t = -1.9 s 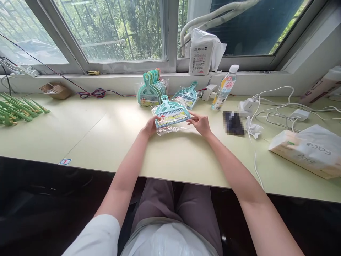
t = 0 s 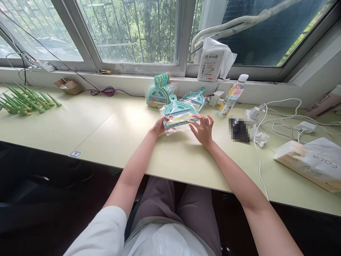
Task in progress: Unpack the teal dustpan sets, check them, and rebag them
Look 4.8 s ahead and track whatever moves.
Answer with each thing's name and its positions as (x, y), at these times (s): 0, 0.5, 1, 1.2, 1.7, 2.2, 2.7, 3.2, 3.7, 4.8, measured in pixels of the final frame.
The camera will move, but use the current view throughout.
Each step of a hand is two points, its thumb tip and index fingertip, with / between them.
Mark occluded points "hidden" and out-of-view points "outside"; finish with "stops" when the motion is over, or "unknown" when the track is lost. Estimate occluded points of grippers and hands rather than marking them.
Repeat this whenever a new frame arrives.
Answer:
bagged teal dustpan set: (179, 116) (178, 115) (178, 115) (178, 113) (179, 113) (178, 113) (179, 116) (180, 117) (182, 116) (193, 113)
left hand: (169, 120)/(174, 117) (169, 120)/(173, 118) (172, 121)/(176, 120) (172, 122)/(177, 120) (172, 121)/(176, 119) (171, 121)/(175, 119) (170, 121)/(173, 121) (171, 123)/(175, 123) (175, 123)/(177, 123) (181, 121)/(186, 119)
right hand: (191, 125)/(188, 122) (190, 125)/(188, 119) (189, 127)/(186, 119) (189, 127)/(187, 119) (189, 127)/(189, 118) (189, 126)/(189, 118) (194, 127)/(188, 121) (193, 122)/(193, 123) (194, 122)/(194, 122) (202, 119)/(203, 118)

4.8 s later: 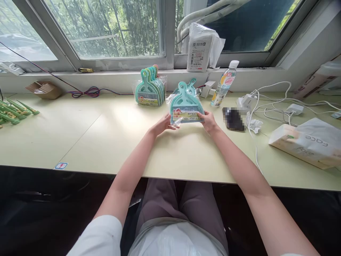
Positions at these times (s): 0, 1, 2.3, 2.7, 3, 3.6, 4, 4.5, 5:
bagged teal dustpan set: (186, 107) (183, 103) (144, 93) stops
teal dustpan: (192, 90) (192, 90) (192, 90) (192, 90) (184, 94) (192, 113) (178, 108) (183, 111) (186, 114)
small teal hand brush: (186, 92) (186, 92) (186, 92) (186, 92) (185, 92) (191, 110) (176, 107) (181, 110) (183, 113)
colorful paper label card: (184, 99) (184, 99) (184, 99) (184, 99) (180, 100) (194, 121) (182, 115) (187, 118) (192, 117)
clear plastic bag: (173, 97) (173, 97) (173, 97) (173, 97) (181, 92) (194, 110) (182, 107) (186, 110) (185, 105)
left hand: (175, 116)/(179, 114) (171, 113)/(170, 112) (135, 103)/(131, 99) (139, 103)/(141, 102) (139, 103)/(141, 103) (178, 113)/(180, 113) (171, 113)/(168, 110) (174, 119)/(173, 112) (167, 109)/(170, 112)
right hand: (196, 112)/(197, 112) (192, 113)/(193, 109) (155, 101)/(159, 92) (171, 93)/(176, 89) (191, 98)/(196, 98) (209, 110)/(205, 108) (191, 124)/(186, 125) (192, 115)/(191, 119) (196, 111)/(197, 111)

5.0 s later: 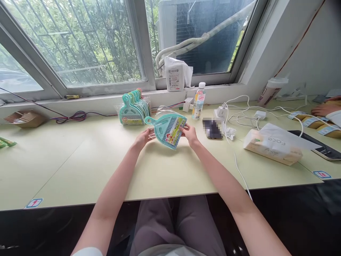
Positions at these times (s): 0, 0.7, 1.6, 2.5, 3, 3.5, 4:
teal dustpan: (169, 129) (179, 126) (164, 135) (174, 147) (155, 142) (154, 142) (175, 148)
small teal hand brush: (167, 129) (178, 124) (164, 135) (173, 141) (189, 144) (187, 144) (187, 137)
colorful paper label card: (175, 132) (186, 128) (188, 126) stops
clear plastic bag: (161, 125) hidden (118, 143) stops
right hand: (177, 127)/(179, 126) (190, 126)/(190, 125) (192, 123)/(191, 131) (175, 130)/(178, 138) (188, 129)/(189, 134) (183, 138)/(186, 137) (184, 130)/(186, 130)

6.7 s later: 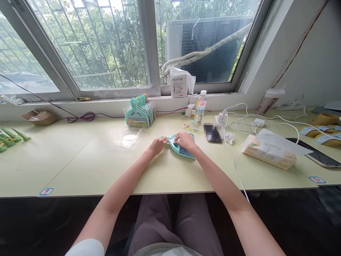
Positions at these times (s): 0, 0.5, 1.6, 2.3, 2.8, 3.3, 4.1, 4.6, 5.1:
teal dustpan: (182, 146) (181, 148) (156, 129) (167, 132) (168, 131) (170, 130) (169, 130) (174, 129) (171, 136)
small teal hand brush: (182, 146) (180, 147) (156, 129) (166, 131) (167, 130) (169, 128) (167, 127) (172, 127) (168, 134)
colorful paper label card: (193, 129) (193, 129) (183, 141) (172, 134) (172, 135) (172, 134) (172, 134) (176, 133) (174, 135)
clear plastic bag: (128, 139) (128, 139) (128, 139) (128, 139) (128, 139) (128, 139) (128, 139) (129, 137) (146, 141)
left hand: (163, 142)/(167, 142) (163, 138)/(167, 132) (149, 129)/(148, 129) (163, 132)/(158, 134) (168, 139)/(162, 134) (168, 137)/(162, 131) (165, 133)/(161, 128) (135, 132)/(136, 128) (153, 135)/(151, 135)
right hand: (174, 143)/(175, 142) (173, 143)/(175, 142) (182, 136)/(185, 135) (174, 130)/(175, 122) (170, 136)/(174, 127) (176, 133)/(179, 130) (173, 136)/(175, 133) (177, 134)/(180, 131) (176, 138)/(177, 134)

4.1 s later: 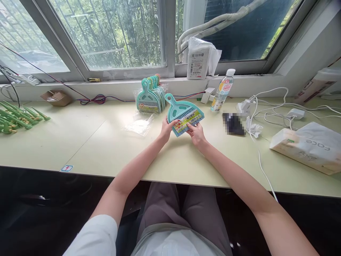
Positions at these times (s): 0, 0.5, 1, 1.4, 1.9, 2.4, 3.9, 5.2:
teal dustpan: (184, 116) (189, 116) (184, 123) (188, 127) (181, 129) (180, 125) (186, 113) (194, 111)
small teal hand brush: (182, 113) (186, 113) (181, 121) (185, 126) (178, 128) (177, 123) (184, 110) (192, 108)
colorful paper label card: (188, 122) (192, 120) (190, 123) (194, 125) (187, 127) (183, 125) (191, 117) (195, 120)
clear plastic bag: (139, 125) (139, 122) (158, 127) (151, 125) (150, 122) (158, 116) (179, 104) (191, 107)
left hand: (179, 120)/(174, 113) (145, 116)/(147, 112) (164, 122)/(162, 121) (161, 126)/(162, 124) (154, 124)/(157, 125) (163, 121)/(168, 120) (176, 115)/(182, 112) (188, 125)/(184, 114)
right hand: (187, 123)/(190, 120) (192, 122)/(195, 119) (191, 125)/(192, 122) (196, 128)/(195, 124) (189, 129)/(189, 124) (183, 126)/(185, 122) (192, 118)/(193, 116) (206, 111)/(202, 110)

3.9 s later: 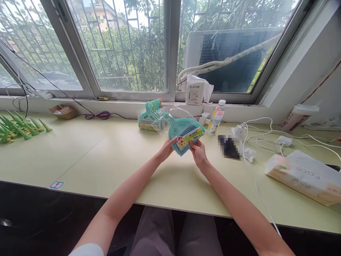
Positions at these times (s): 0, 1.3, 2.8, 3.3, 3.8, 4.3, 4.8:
teal dustpan: (185, 134) (192, 133) (192, 133) (193, 133) (190, 133) (190, 132) (194, 132)
small teal hand brush: (183, 132) (191, 131) (191, 130) (192, 131) (188, 131) (188, 129) (192, 130)
clear plastic bag: (180, 127) (190, 130) stops
left hand: (176, 136)/(181, 133) (187, 146)/(183, 135) (186, 150)/(188, 144) (184, 152)/(186, 144) (182, 149)/(181, 141) (183, 145)/(175, 134) (181, 146)/(189, 142)
right hand: (191, 140)/(192, 137) (203, 133)/(200, 132) (203, 133)/(200, 134) (204, 132)/(200, 132) (200, 134)/(197, 132) (196, 136)/(199, 135) (197, 137)/(200, 136)

